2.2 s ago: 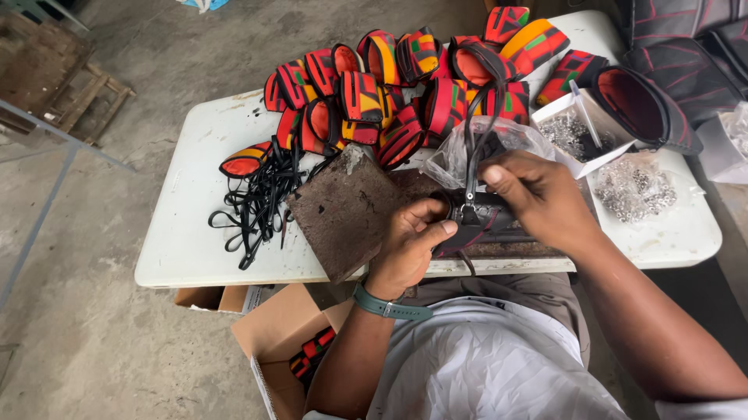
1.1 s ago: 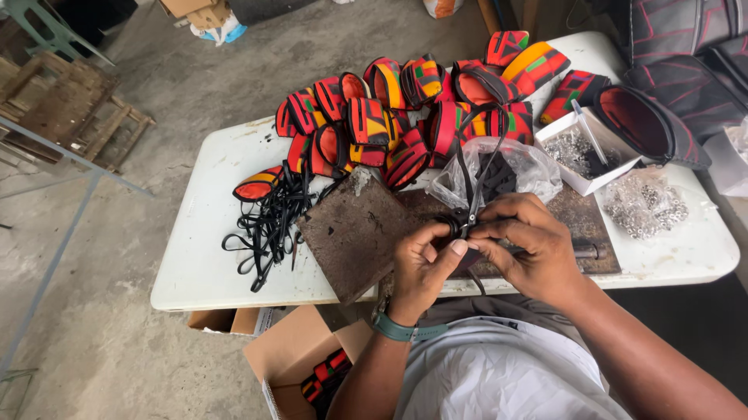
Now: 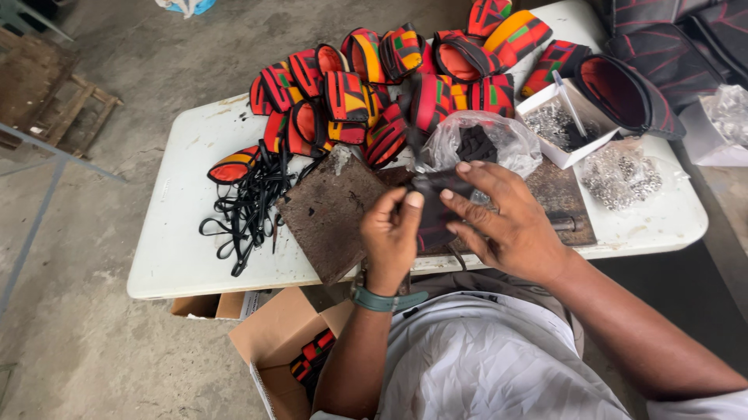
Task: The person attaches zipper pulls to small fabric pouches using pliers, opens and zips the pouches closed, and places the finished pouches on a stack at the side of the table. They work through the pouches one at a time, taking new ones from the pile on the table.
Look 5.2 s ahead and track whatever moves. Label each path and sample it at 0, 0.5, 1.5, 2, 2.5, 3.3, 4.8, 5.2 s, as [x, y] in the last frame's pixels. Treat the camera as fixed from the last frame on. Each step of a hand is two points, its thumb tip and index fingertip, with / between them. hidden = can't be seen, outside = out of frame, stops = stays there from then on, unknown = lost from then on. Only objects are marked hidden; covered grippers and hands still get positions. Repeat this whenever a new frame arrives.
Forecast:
black red-stitched pouch with wrist strap: [439, 210] [451, 210] [460, 215] [453, 213] [454, 207] [463, 203] [478, 202] [477, 204]
left hand: [415, 198]/[416, 193] [433, 203]/[432, 196] [443, 209]/[440, 212] [427, 194]/[424, 202] [436, 196]/[436, 197] [443, 190]/[439, 196] [462, 213]/[460, 206] [462, 221]/[460, 213]
right hand: [459, 229]/[455, 201] [461, 196]/[465, 175] [447, 196]/[450, 180] [519, 235]/[544, 233] [561, 125]/[561, 125] [565, 130]/[566, 131] [483, 216]/[510, 195] [479, 223]/[515, 200]

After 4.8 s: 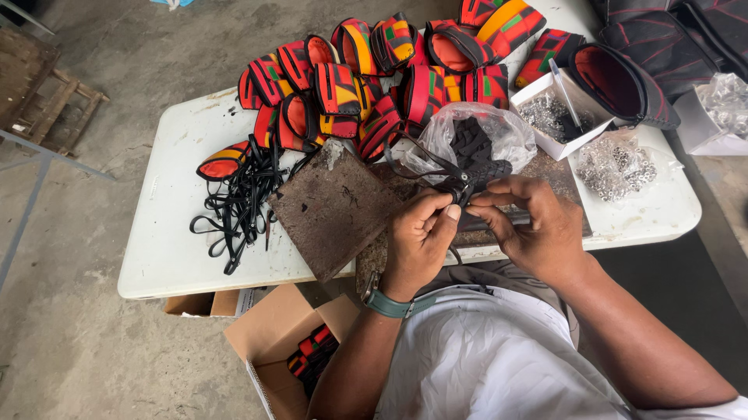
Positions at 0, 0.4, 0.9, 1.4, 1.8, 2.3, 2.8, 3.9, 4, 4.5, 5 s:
black red-stitched pouch with wrist strap: [473, 196] [473, 198] [446, 208] [476, 218] [464, 246] [446, 274] [457, 290] [384, 315] [378, 309] [377, 297] [385, 299]
small metal rivet punch: hidden hidden hidden hidden hidden [408, 199] [408, 199] [408, 199] [390, 194] [356, 272] [368, 273]
left hand: [457, 208]/[455, 201] [457, 216]/[455, 208] [466, 231]/[473, 219] [473, 242]/[468, 232] [417, 220]/[429, 218] [424, 231]/[419, 240] [394, 189]/[383, 200] [411, 210]/[400, 209] [401, 208]/[395, 210] [365, 274]/[366, 266] [382, 277]/[376, 269]
right hand: [478, 210]/[506, 188] [475, 217]/[511, 194] [493, 228]/[504, 172] [483, 228]/[489, 190] [491, 227]/[500, 179] [481, 295]/[472, 236] [502, 314]/[512, 280] [422, 330]/[425, 320] [413, 327]/[415, 317] [403, 317]/[395, 301] [404, 320]/[394, 308]

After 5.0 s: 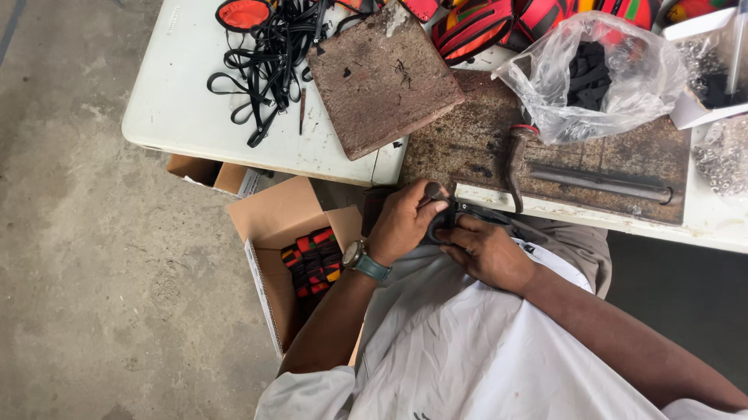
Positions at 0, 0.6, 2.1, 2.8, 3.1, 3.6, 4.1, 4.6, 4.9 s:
black red-stitched pouch with wrist strap: [435, 226] [438, 232] [443, 231] [430, 227] [438, 234] [432, 228] [413, 221] [412, 216] [414, 211]
metal claw hammer: [579, 178] [559, 177] [563, 172] [588, 178] stops
small metal rivet punch: [434, 194] [443, 201] [450, 206] [432, 193] [430, 192] [427, 191] [395, 196] [347, 231] [383, 222]
left hand: [440, 202]/[436, 191] [446, 209]/[442, 195] [455, 211]/[449, 202] [439, 204]/[441, 191] [460, 226]/[462, 208] [446, 204]/[444, 193] [402, 200]/[399, 194] [363, 241]/[362, 239] [396, 238]/[394, 226]
right hand: [447, 254]/[439, 239] [554, 203]/[569, 173] [578, 203]/[576, 167] [524, 237]/[521, 215] [443, 189]/[438, 159] [453, 254]/[463, 226] [428, 251]/[429, 247] [428, 251]/[421, 231] [427, 247]/[423, 226]

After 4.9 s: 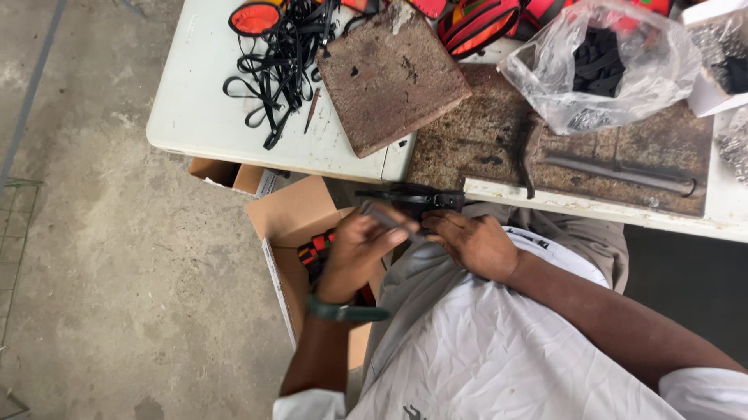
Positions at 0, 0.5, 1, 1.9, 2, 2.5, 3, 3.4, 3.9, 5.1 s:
black red-stitched pouch with wrist strap: [421, 208] [454, 207] [446, 221] [450, 225] [447, 227] [446, 221] [445, 206] [413, 254] [444, 219] [541, 77]
metal claw hammer: [598, 170] [598, 170] [579, 170] [525, 191] [519, 194] [595, 165] [602, 172] stops
small metal rivet punch: [386, 218] [437, 191] [450, 198] [456, 198] [450, 198] [436, 184] [432, 180] hidden hidden hidden
left hand: [401, 234]/[399, 222] [447, 202]/[446, 191] [455, 209]/[457, 195] [454, 213]/[454, 199] [455, 210]/[460, 198] [446, 193]/[443, 186] [445, 188]/[437, 185] [349, 114]/[341, 115] [304, 92]/[288, 85] [458, 103]/[437, 50]
right hand: [433, 242]/[429, 222] [434, 245]/[434, 229] [553, 170]/[570, 155] [674, 165]/[689, 137] [549, 213]/[539, 198] [593, 181]/[561, 149] [451, 256]/[433, 238] [461, 273]/[457, 247] [507, 246]/[513, 215] outside

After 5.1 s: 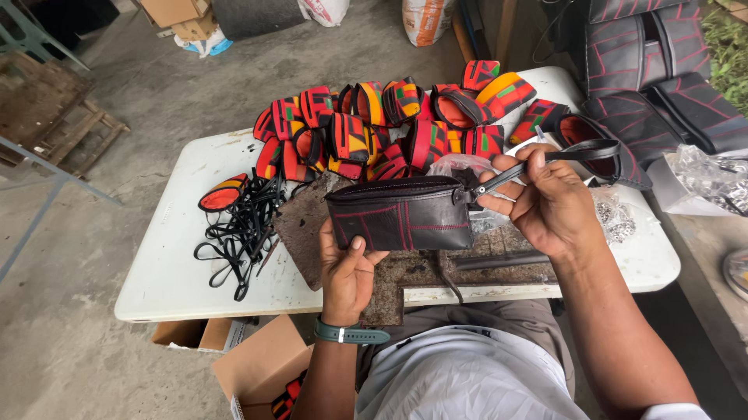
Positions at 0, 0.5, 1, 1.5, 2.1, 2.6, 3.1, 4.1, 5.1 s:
black red-stitched pouch with wrist strap: [400, 216] [402, 219] [392, 243] [415, 232] [446, 228] [408, 241] [405, 242] [544, 52] [469, 53]
black red-stitched pouch: [704, 111] [704, 111] [704, 111] [704, 111] [704, 111] [704, 111] [704, 111] [704, 111] [703, 63]
left hand: [359, 238]/[339, 209] [364, 246]/[342, 216] [348, 259]/[335, 234] [375, 253]/[368, 231] [410, 247]/[402, 226] [370, 252]/[366, 238] [367, 253]/[363, 239] [522, 68]/[514, 53] [453, 75]/[444, 56]
right hand: [544, 155]/[523, 159] [528, 183]/[517, 168] [494, 235]/[499, 231] [515, 205]/[504, 205] [496, 210]/[503, 194] [574, 163]/[556, 173] [593, 164]/[580, 158] [686, 151]/[684, 151] [699, 87]/[720, 60]

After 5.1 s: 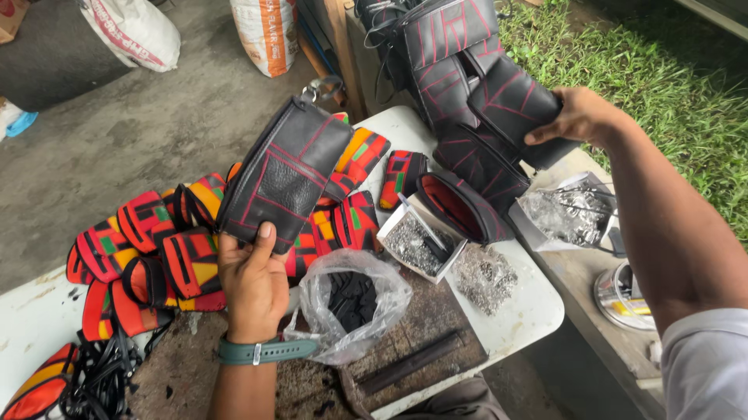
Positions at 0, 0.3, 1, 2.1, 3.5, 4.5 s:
black red-stitched pouch with wrist strap: [286, 173] [279, 159] [497, 103] [501, 120] stops
black red-stitched pouch: [520, 110] [440, 154] [376, 217] [414, 244] stops
black red-stitched pouch: [482, 161] [482, 161] [482, 161] [467, 183] [384, 387] [461, 106]
left hand: [268, 226]/[249, 204] [257, 233]/[235, 206] [497, 103]/[468, 84] [460, 158]/[454, 143] outside [487, 125]/[506, 91]
right hand: [525, 147]/[533, 113] [476, 188]/[476, 148] [423, 269]/[420, 248] [477, 189]/[475, 148] outside/[414, 357] [502, 90]/[518, 106]

